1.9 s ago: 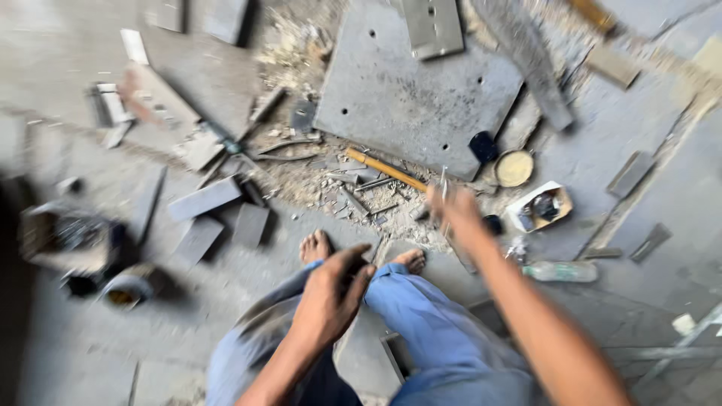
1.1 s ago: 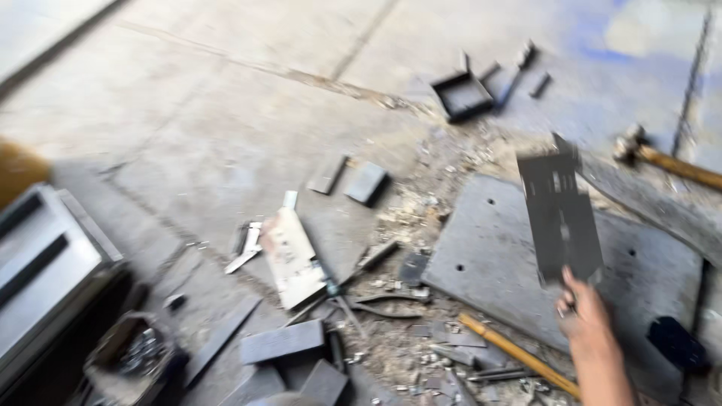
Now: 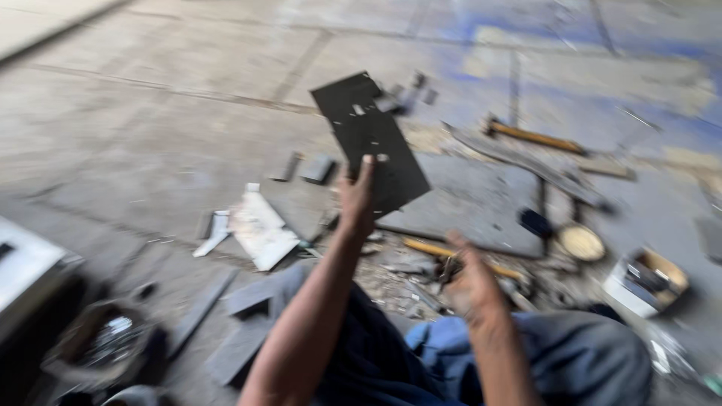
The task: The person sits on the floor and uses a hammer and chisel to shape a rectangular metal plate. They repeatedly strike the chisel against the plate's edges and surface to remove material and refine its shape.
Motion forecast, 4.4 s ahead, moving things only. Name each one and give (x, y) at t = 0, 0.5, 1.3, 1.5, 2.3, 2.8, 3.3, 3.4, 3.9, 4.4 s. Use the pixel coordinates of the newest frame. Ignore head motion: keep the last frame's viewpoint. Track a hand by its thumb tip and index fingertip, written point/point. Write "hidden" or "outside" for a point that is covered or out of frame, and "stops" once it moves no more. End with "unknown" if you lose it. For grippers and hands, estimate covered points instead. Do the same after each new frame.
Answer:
flat notched metal plate with holes: (370, 144) (317, 117) (319, 113) (299, 110) (326, 113) (320, 121) (327, 120) (333, 118) (340, 122) (328, 112)
T-handle tap wrench: (451, 271) (353, 201) (352, 202) (359, 190) (368, 199) (372, 203) (361, 208) (363, 206) (362, 199) (360, 191)
left hand: (369, 158)/(369, 152) (309, 143)/(317, 138) (313, 168)/(311, 139) (308, 163)/(303, 136) (322, 171)/(320, 141) (323, 170)/(325, 153) (316, 179)/(319, 162) (319, 178)/(323, 161) (330, 165)/(335, 164) (319, 162)/(321, 151)
right hand: (455, 232)/(449, 238) (348, 202)/(348, 185) (344, 184)/(338, 174) (358, 175)/(353, 158) (371, 192)/(369, 182) (377, 195)/(374, 186) (355, 193)/(354, 191) (361, 189)/(357, 187) (358, 212)/(352, 183) (359, 181)/(366, 208)

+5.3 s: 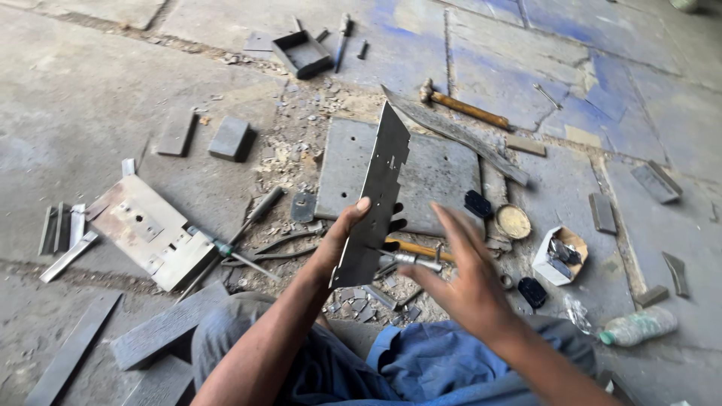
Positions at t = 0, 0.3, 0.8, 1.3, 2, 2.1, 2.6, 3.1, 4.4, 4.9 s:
flat notched metal plate with holes: (373, 194) (383, 194) (391, 208) (369, 188) (362, 193) (358, 191) (361, 187) (353, 179) (379, 180) (372, 174)
T-handle tap wrench: (413, 259) (407, 263) (397, 269) (389, 274) (389, 266) (392, 258) (396, 249) (395, 246) (413, 242) (406, 247)
left hand: (364, 202)/(396, 204) (378, 221)/(400, 210) (375, 240)/(398, 220) (358, 239)/(371, 192) (349, 225)/(370, 200) (352, 227)/(366, 194) (338, 211)/(376, 204) (354, 223)/(368, 184) (363, 211)/(392, 191) (373, 218)/(379, 176)
right hand: (401, 272)/(423, 216) (432, 280)/(405, 254) (416, 280)/(402, 263) (396, 243)/(375, 248) (401, 303)/(389, 257) (403, 276)/(391, 251) (406, 294)/(386, 252) (406, 269)/(393, 237) (432, 293)/(426, 239) (410, 262)/(402, 240)

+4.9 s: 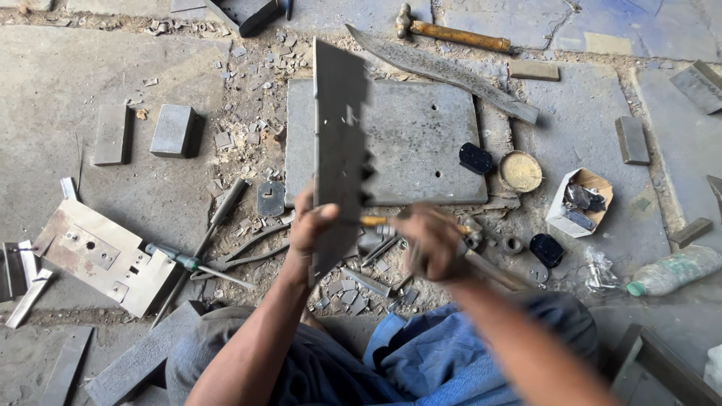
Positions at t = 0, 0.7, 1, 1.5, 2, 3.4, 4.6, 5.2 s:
flat notched metal plate with holes: (338, 152) (332, 167) (336, 144) (365, 186) (364, 143) (348, 168) (357, 184) (362, 175)
T-handle tap wrench: (389, 230) (371, 244) (380, 230) (378, 265) (387, 235) (382, 244) hidden hidden
left hand: (344, 209)/(350, 150) (310, 208)/(354, 175) (339, 204)/(327, 146) (333, 210)/(369, 196) (362, 209)/(355, 146) (336, 205)/(356, 170) (360, 225)/(361, 175) (363, 221)/(362, 174)
right hand: (394, 248)/(385, 220) (385, 296)/(380, 238) (388, 198)/(367, 201) (392, 330)/(374, 267) (402, 202)/(383, 197) (406, 262)/(398, 226) (405, 289)/(405, 242) (416, 266)/(413, 228)

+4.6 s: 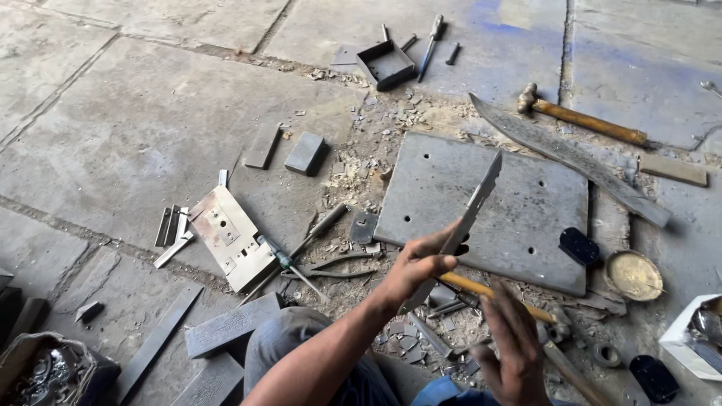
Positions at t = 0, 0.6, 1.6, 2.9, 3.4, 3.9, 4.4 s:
flat notched metal plate with holes: (460, 229) (467, 222) (480, 237) (504, 240) (516, 248) (472, 245) (500, 239)
left hand: (454, 267)/(466, 222) (458, 265)/(467, 221) (465, 286)/(480, 235) (472, 306)/(487, 248) (486, 311)/(496, 253) (455, 259)/(478, 257) (478, 294)/(489, 241)
right hand: (484, 346)/(496, 299) (503, 326)/(508, 288) (498, 318)/(491, 296) (512, 307)/(488, 296) (512, 304)/(490, 297) (475, 339)/(474, 322) (501, 297)/(495, 285)

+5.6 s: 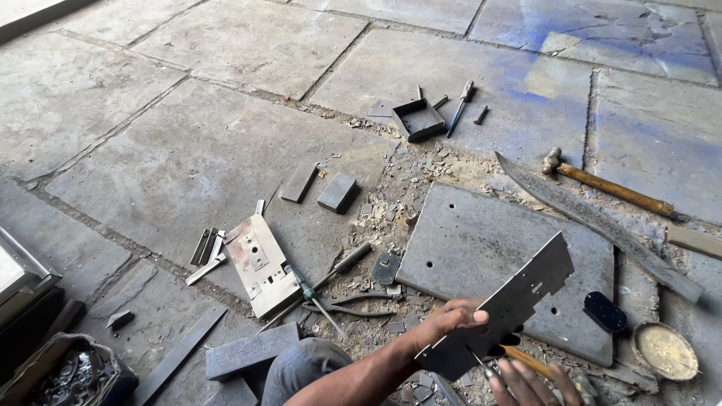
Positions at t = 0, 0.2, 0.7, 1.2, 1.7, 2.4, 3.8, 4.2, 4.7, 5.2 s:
flat notched metal plate with holes: (505, 307) (507, 302) (518, 280) (519, 269) (493, 276) (528, 290) (526, 300) (508, 285) (512, 290) (513, 291)
T-handle tap wrench: (494, 376) (498, 373) (529, 373) (520, 358) (503, 352) (513, 369) (490, 365) (489, 354) stops
left hand: (485, 318)/(511, 316) (484, 322)/(509, 311) (495, 326)/(512, 280) (499, 328)/(512, 282) (477, 293)/(503, 282) (507, 343)/(526, 295) (502, 335)/(517, 298) (494, 321)/(509, 284) stops
right hand: (503, 401)/(507, 376) (504, 387)/(509, 371) (537, 362)/(540, 340) (526, 354)/(526, 336) (520, 388)/(522, 347) (505, 387)/(499, 348) (489, 375)/(476, 358) (499, 367)/(486, 353) (508, 365)/(499, 356) (487, 371)/(470, 361)

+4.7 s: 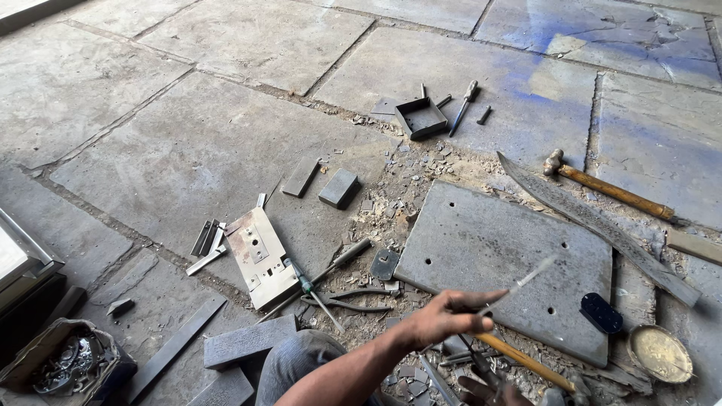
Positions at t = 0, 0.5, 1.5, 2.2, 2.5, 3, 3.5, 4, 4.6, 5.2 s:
right hand: (504, 372)/(495, 363) (482, 377)/(465, 367) (497, 378)/(487, 359) (511, 380)/(494, 369) (499, 387)/(499, 358) (505, 383)/(496, 363) (501, 376)/(474, 365) (481, 385)/(473, 364) (506, 376)/(502, 357) (513, 378)/(482, 369)

